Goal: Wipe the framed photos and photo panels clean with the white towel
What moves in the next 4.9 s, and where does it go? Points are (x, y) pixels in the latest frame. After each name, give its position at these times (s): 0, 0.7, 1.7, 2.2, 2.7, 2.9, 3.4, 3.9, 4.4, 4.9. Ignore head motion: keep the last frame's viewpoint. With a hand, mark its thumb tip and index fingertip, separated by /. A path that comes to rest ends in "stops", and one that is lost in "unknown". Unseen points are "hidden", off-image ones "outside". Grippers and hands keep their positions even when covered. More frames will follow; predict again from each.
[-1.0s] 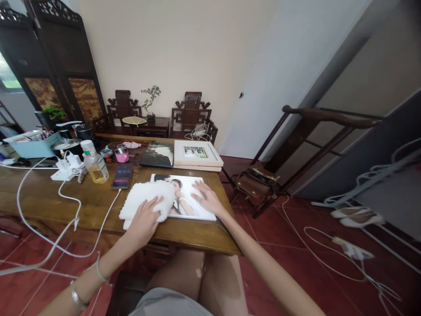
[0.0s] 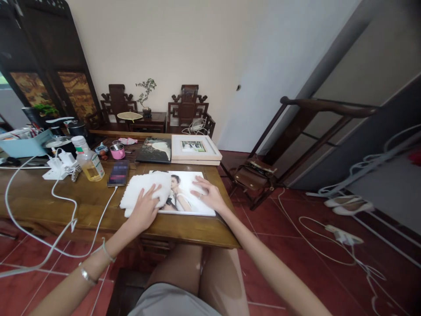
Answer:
white towel: (146, 191) (147, 191) (149, 191) (149, 184) (150, 178) (148, 177) (146, 178) (154, 199) (147, 177) (148, 184)
left hand: (155, 206)/(160, 207) (156, 205)/(160, 207) (158, 205)/(164, 205) (159, 198)/(163, 198) (162, 189)/(166, 185) (160, 187)/(164, 184) (159, 187)/(162, 184) (163, 216)/(168, 218) (157, 187)/(160, 187) (159, 197)/(163, 196)
right hand: (191, 192)/(191, 183) (190, 193)/(190, 184) (191, 194)/(190, 184) (189, 196)/(189, 182) (201, 187)/(198, 183) (202, 184)/(199, 182) (194, 188)/(192, 181) (190, 189)/(189, 181) stops

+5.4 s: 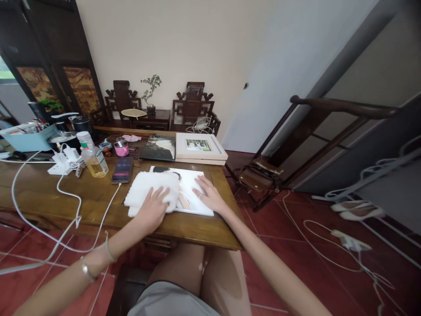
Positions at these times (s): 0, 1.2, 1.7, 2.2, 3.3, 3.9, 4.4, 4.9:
white towel: (153, 191) (155, 172) (159, 195) (163, 171) (170, 199) (188, 203) (181, 174) (152, 172)
left hand: (162, 209)/(167, 208) (165, 182)/(167, 182) (170, 211)/(172, 210) (179, 181)/(178, 179) (184, 217)/(186, 215) (205, 227)/(207, 221) (197, 180)/(197, 179) (169, 179)/(169, 179)
right hand: (193, 189)/(193, 180) (193, 189)/(193, 180) (193, 189)/(193, 180) (193, 189)/(193, 180) (198, 186)/(194, 177) (205, 179)/(199, 173) (198, 187)/(192, 183) (198, 187)/(193, 181)

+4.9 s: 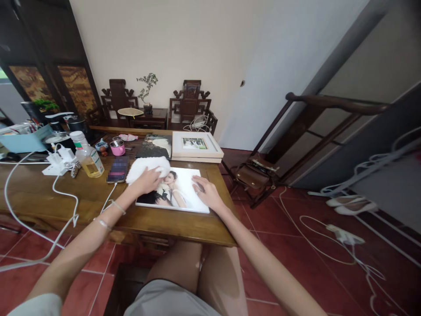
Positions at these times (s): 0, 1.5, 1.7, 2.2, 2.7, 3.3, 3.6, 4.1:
white towel: (148, 171) (150, 188) (147, 169) (150, 205) (149, 169) (156, 183) (156, 170) (165, 188)
left hand: (165, 178)/(166, 178) (164, 201)/(165, 203) (162, 177)/(163, 176) (162, 221)/(166, 223) (164, 176)/(161, 177) (171, 198)/(170, 198) (171, 180)/(171, 179) (177, 206)/(180, 203)

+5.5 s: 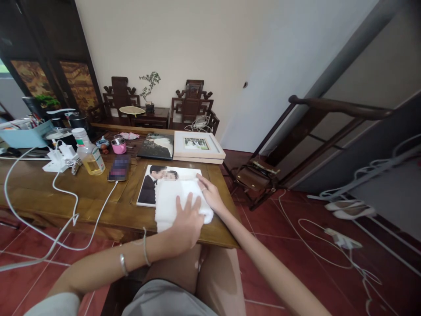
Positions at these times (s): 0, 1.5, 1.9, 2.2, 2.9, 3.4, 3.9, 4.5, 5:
white towel: (182, 203) (144, 178) (148, 198) (149, 197) (151, 194) (152, 168) (155, 200) (166, 188) (165, 173)
left hand: (198, 222)/(201, 217) (159, 190)/(161, 190) (163, 211)/(166, 213) unknown
right hand: (200, 180)/(194, 175) (191, 187)/(190, 180) stops

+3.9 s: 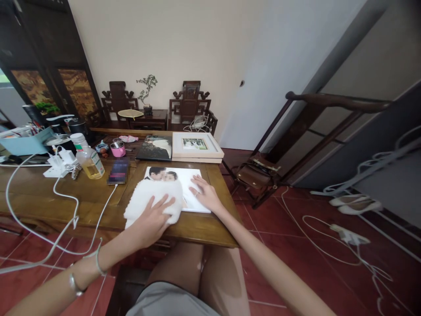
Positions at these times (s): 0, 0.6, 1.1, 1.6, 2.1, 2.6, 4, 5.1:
white towel: (154, 202) (165, 190) (164, 175) (168, 202) (182, 198) (165, 182) (149, 176) (153, 172)
left hand: (167, 219)/(169, 221) (178, 200)/(179, 198) (180, 184)/(182, 181) (184, 216)/(187, 213) (200, 215)/(201, 214) (184, 190)/(183, 190) (165, 185)/(167, 184) (167, 178)/(170, 177)
right hand: (190, 188)/(188, 180) (191, 188)/(189, 180) (191, 188)/(188, 180) (193, 187)/(189, 178) (204, 177)/(194, 175) (191, 188)/(189, 178) stops

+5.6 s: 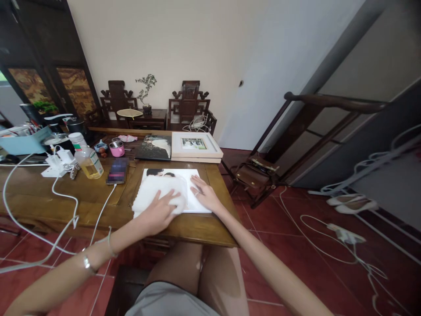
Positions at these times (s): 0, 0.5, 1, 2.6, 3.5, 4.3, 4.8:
white towel: (160, 195) (166, 178) (147, 188) (172, 203) (148, 171) (149, 174) (156, 183)
left hand: (175, 212)/(179, 213) (181, 192)/(183, 189) (164, 203)/(166, 203) (191, 219)/(192, 218) (166, 178)/(166, 178) (164, 182)/(166, 179) (170, 198)/(171, 200)

